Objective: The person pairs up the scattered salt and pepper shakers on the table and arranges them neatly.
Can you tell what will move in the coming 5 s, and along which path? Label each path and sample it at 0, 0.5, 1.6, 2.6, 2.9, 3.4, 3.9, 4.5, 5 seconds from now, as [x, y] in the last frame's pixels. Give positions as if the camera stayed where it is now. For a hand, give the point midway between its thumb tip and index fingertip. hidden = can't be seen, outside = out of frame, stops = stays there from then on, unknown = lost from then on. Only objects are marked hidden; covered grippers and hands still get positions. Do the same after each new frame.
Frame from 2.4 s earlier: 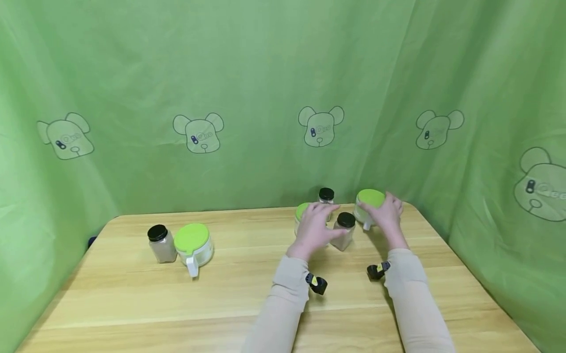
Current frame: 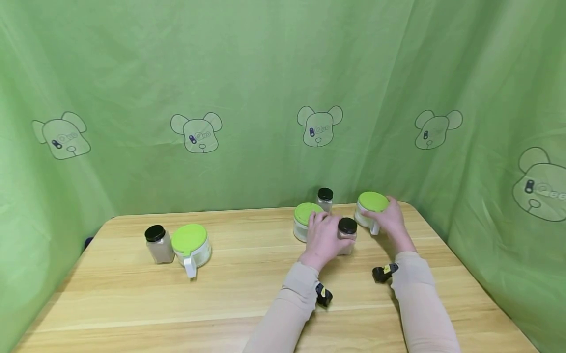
black-lidded glass shaker: [346, 235] [348, 237] [350, 234] [338, 239] [332, 243] [323, 249] [311, 256] [291, 255] [283, 249]
green-lidded seasoning pot with handle: [371, 210] [373, 212] [376, 207] [382, 212] [382, 214] [379, 219] [375, 224] [366, 228] [355, 233]
left hand: [361, 229] [364, 233] [367, 229] [355, 233] [349, 236] [340, 244] [329, 251] [310, 250] [300, 243]
right hand: [387, 204] [389, 203] [393, 199] [398, 202] [399, 204] [395, 210] [389, 215] [379, 219] [368, 224]

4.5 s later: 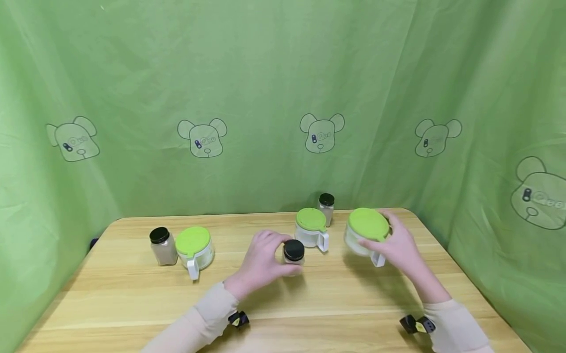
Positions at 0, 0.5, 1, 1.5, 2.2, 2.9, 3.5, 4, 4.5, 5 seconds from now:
black-lidded glass shaker: [293, 258] [285, 252] [275, 245] [265, 245] [251, 242] [242, 242] [238, 241] stops
green-lidded seasoning pot with handle: [366, 232] [355, 237] [338, 242] [321, 245] [300, 247] [279, 247] [272, 244] [265, 242] stops
left hand: [311, 254] [302, 246] [292, 239] [282, 239] [269, 236] [260, 236] [255, 235] stops
right hand: [380, 224] [368, 229] [351, 234] [334, 236] [315, 238] [293, 238] [286, 235] [280, 234] stops

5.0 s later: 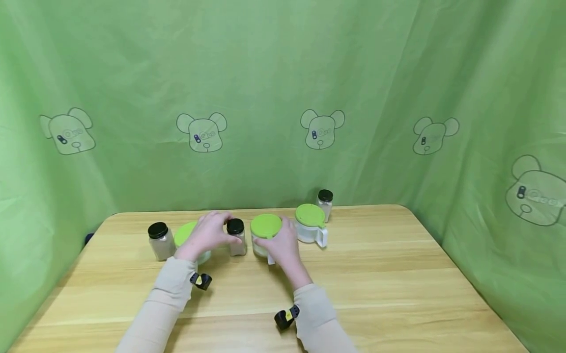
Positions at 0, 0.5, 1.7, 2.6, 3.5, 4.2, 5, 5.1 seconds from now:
left hand: [253, 228] [252, 228] [252, 228] [252, 221] [272, 224] [294, 243] [298, 241] [298, 239]
right hand: [281, 227] [278, 230] [277, 231] [285, 215] [324, 205] [326, 211] stops

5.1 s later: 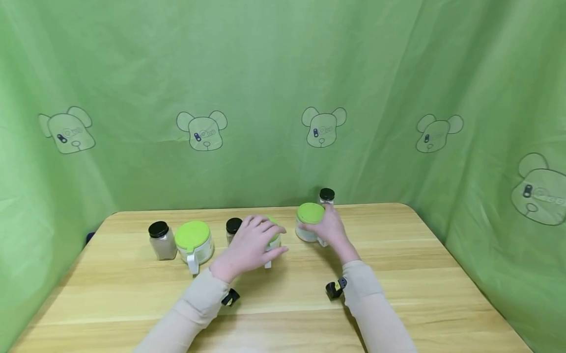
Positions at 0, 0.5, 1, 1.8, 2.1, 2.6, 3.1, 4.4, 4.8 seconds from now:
green-lidded seasoning pot with handle: [310, 222] [315, 223] [321, 224] [337, 230] [340, 233] [347, 235] [356, 237] [369, 237] [369, 236]
left hand: [299, 238] [306, 225] [313, 216] [325, 201] [328, 197] [336, 192] [344, 189] [341, 201] [340, 201]
right hand: [325, 214] [329, 214] [335, 216] [350, 222] [354, 225] [362, 226] [370, 229] [385, 228] [385, 227]

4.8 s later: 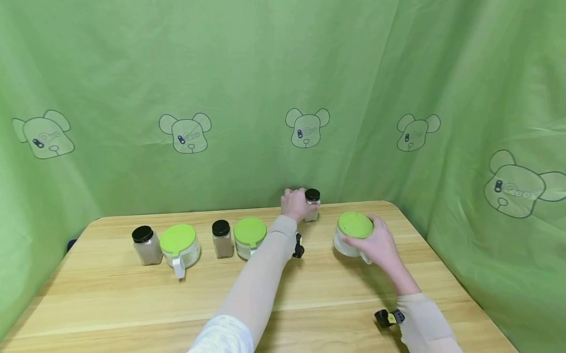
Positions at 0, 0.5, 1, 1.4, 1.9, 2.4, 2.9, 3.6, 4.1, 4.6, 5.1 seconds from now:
green-lidded seasoning pot with handle: [353, 233] [352, 231] [353, 228] [351, 226] [349, 227] [343, 229] [340, 229] [336, 232] [334, 234] stops
black-lidded glass shaker: [311, 205] [313, 204] [313, 203] [312, 204] [309, 213] [306, 217] [306, 224] [307, 231] [306, 233] stops
left hand: [326, 200] [328, 200] [329, 198] [328, 197] [324, 206] [321, 209] [323, 217] [324, 224] [322, 225] stops
right hand: [368, 225] [367, 222] [368, 221] [367, 219] [365, 219] [358, 221] [354, 222] [352, 225] [349, 227] stops

